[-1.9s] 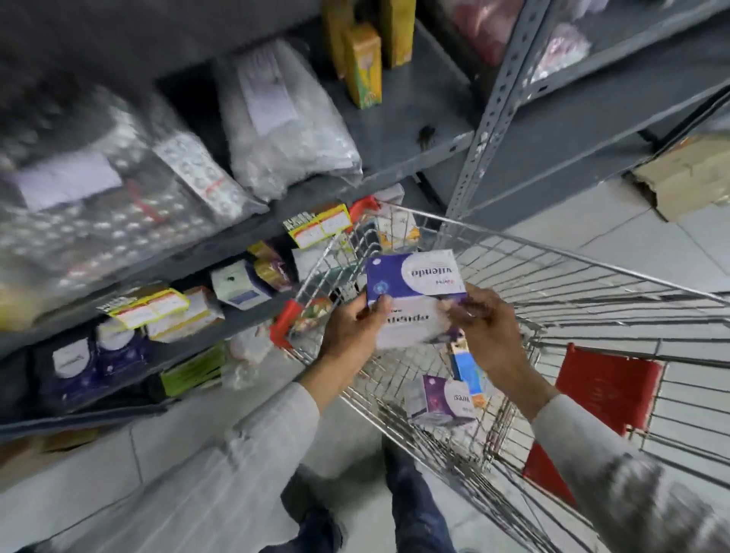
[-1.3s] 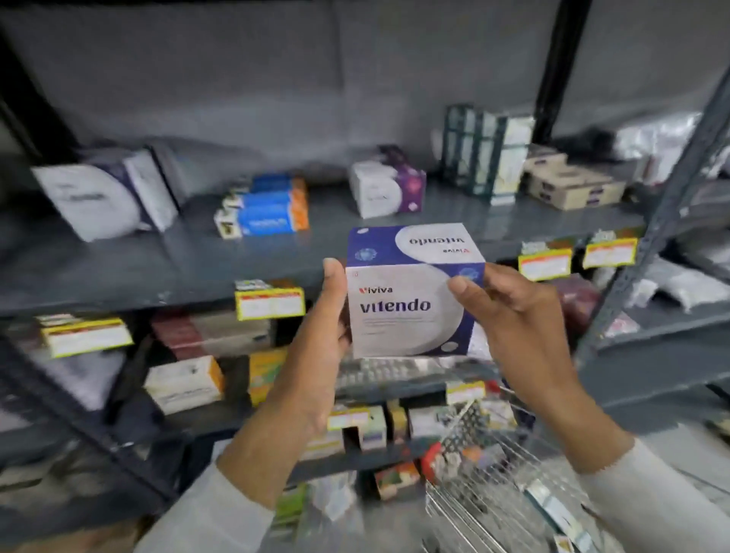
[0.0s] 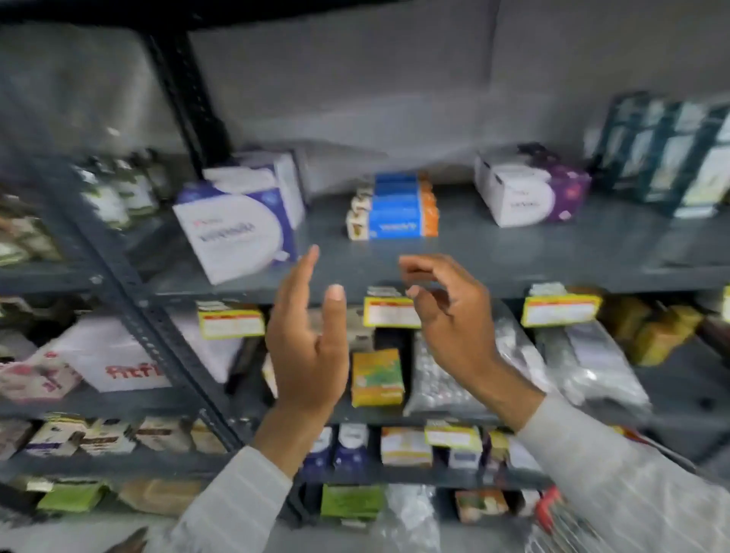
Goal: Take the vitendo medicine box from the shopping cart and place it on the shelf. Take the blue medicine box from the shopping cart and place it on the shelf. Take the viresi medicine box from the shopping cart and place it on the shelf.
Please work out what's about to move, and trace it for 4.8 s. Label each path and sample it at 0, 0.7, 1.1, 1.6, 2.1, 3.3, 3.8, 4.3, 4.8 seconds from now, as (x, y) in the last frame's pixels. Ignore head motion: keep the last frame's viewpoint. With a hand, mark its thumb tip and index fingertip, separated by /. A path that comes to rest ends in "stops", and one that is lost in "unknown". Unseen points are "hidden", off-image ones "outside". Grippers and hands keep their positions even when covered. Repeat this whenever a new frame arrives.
blue and orange Vivalyn box: outside outside outside outside (721, 465) (393, 249) (411, 251) stops
left hand: (330, 288)/(310, 252) outside outside outside (630, 467)/(617, 410) (348, 283)/(337, 256) (599, 519)/(588, 486) outside outside
right hand: (418, 289)/(403, 263) outside outside outside outside (454, 265)/(422, 241) (679, 512)/(644, 481) outside outside

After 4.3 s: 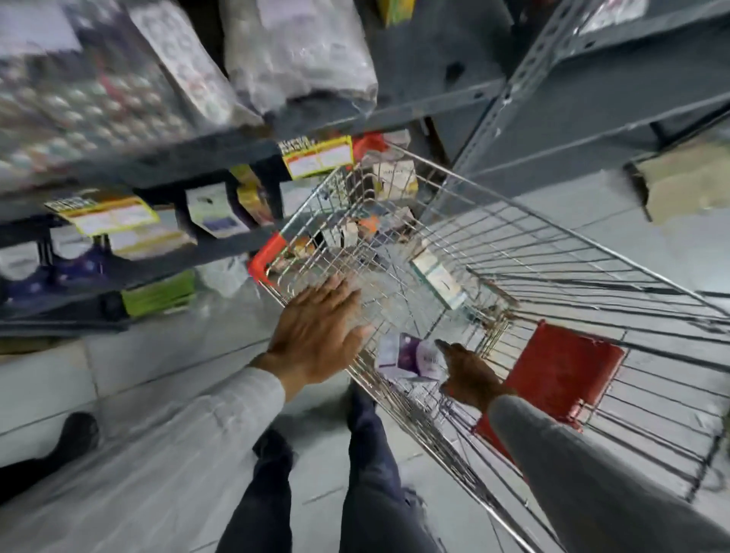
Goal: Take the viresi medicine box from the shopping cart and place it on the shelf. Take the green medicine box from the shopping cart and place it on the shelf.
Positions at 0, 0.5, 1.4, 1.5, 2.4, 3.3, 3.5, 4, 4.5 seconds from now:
green and white medicine box: (439, 278) (439, 278) (439, 278) (439, 278) (439, 278) (433, 273) (431, 275) (418, 242) hidden
right hand: (446, 391)/(439, 344) (425, 380)/(429, 337) unknown

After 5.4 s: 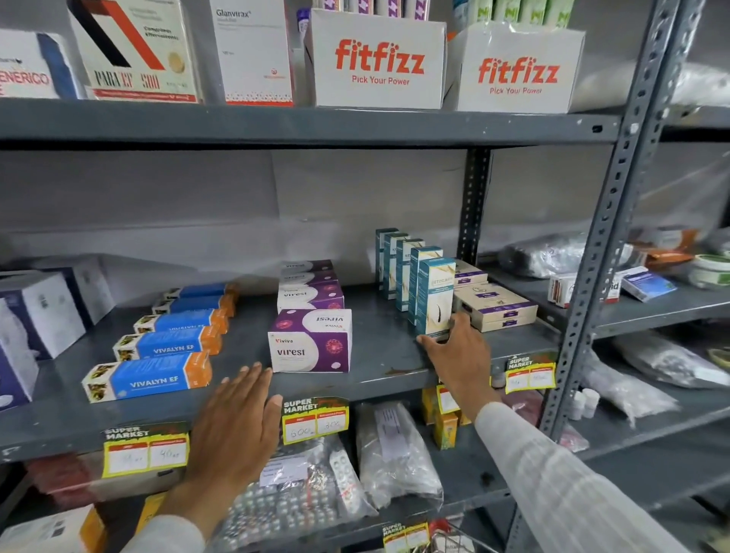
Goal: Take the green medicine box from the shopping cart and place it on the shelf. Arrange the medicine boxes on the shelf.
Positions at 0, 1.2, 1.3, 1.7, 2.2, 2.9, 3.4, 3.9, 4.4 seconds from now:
blue and white vitendo box: (14, 363) (14, 363) (14, 363) (14, 363) (14, 363) (14, 363) (14, 363) outside outside
blue and orange Vivalyn box: (148, 376) (148, 376) (148, 376) (148, 376) (148, 376) (124, 381) (33, 393) stops
purple and white viresi box: (310, 340) (319, 335) (319, 335) (318, 337) (328, 335) stops
left hand: (277, 394)/(263, 375) (273, 395)/(262, 368) (272, 394)/(262, 367) (273, 395)/(263, 368) (62, 428)/(70, 403) (39, 439)/(39, 413) outside outside outside
right hand: (417, 336)/(447, 323) (336, 337)/(337, 308) (334, 337)/(337, 308) (327, 339)/(337, 308) (213, 357)/(209, 334) (177, 378)/(182, 356) (86, 363)/(94, 340) outside outside

